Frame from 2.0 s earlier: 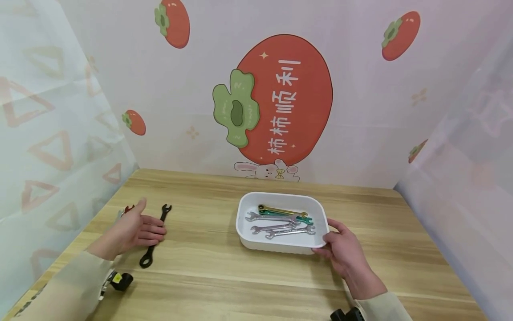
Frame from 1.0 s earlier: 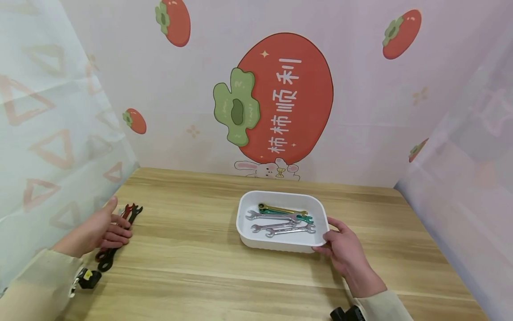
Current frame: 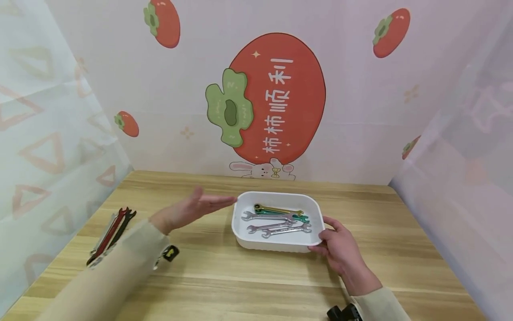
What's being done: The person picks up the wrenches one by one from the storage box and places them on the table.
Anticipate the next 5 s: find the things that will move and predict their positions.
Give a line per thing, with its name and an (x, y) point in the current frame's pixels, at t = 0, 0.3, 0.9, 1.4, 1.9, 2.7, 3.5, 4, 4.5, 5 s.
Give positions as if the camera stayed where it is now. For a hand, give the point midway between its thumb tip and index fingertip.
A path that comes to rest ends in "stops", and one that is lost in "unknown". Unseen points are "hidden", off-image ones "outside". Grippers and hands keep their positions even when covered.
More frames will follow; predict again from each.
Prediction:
large silver open-end wrench: (267, 218) (267, 218) (267, 218) (273, 221) (276, 222) (269, 219) (264, 206) (257, 201) (231, 209) (196, 227)
left hand: (218, 193) (257, 193) (277, 200) (278, 213) (276, 218) (277, 217) (270, 200) (260, 195) (232, 204) (197, 222)

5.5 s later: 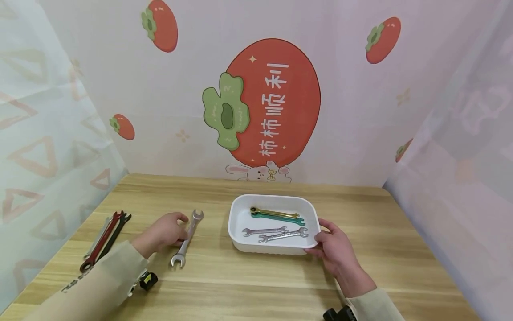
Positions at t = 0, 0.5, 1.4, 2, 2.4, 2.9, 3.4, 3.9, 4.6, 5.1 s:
large silver open-end wrench: (188, 239) (187, 243) (157, 245) (128, 248) (123, 246) (138, 235) stops
left hand: (186, 231) (184, 233) (156, 221) (127, 222) (124, 222) (144, 212) (222, 196) (279, 217) (280, 212) (284, 225)

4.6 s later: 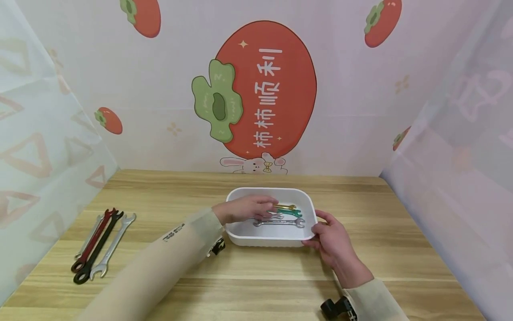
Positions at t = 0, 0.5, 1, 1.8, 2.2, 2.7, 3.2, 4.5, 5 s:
medium silver open-end wrench: (280, 223) (278, 223) (273, 226) (270, 224) (268, 204) (248, 199) (201, 214) (169, 242) (140, 246)
left hand: (276, 206) (280, 219) (276, 225) (271, 225) (270, 207) (250, 199) (202, 213) (164, 221) (132, 227)

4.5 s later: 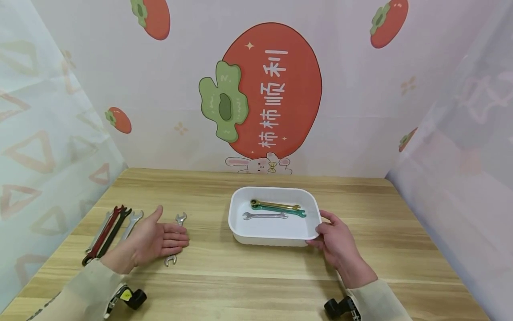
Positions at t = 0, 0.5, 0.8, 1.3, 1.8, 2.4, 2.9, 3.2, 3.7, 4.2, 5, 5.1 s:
medium silver open-end wrench: (176, 239) (147, 242) (138, 242) (135, 241) (137, 241) (143, 240) stops
left hand: (171, 218) (140, 223) (131, 224) (126, 224) (164, 200) (272, 205) (279, 212) (279, 217) (273, 222) (273, 221) (267, 225) (267, 223)

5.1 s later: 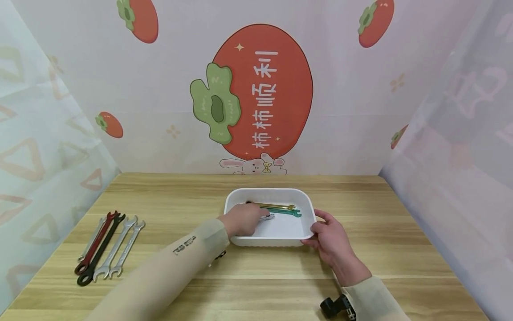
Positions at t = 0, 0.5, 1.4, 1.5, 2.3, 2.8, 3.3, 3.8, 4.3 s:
small silver open-end wrench: (258, 220) (257, 204) (195, 223) (183, 233) (153, 245) (145, 244) (136, 246) (135, 237) (135, 237)
left hand: (262, 224) (264, 199) (197, 213) (186, 223) (154, 237) (139, 221) (134, 222) (206, 193) (266, 203)

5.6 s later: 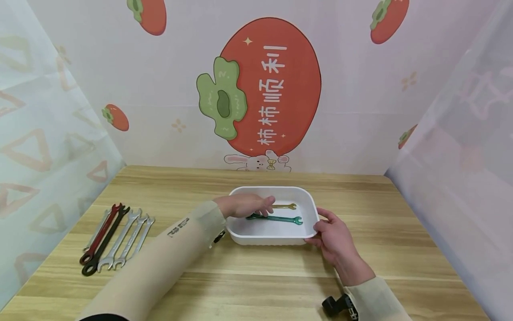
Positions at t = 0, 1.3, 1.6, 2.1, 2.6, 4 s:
green combination wrench: (274, 218) (273, 226) (274, 224) (269, 207) (253, 200) (193, 240)
left hand: (274, 209) (276, 225) (277, 223) (273, 206) (256, 193) (193, 235)

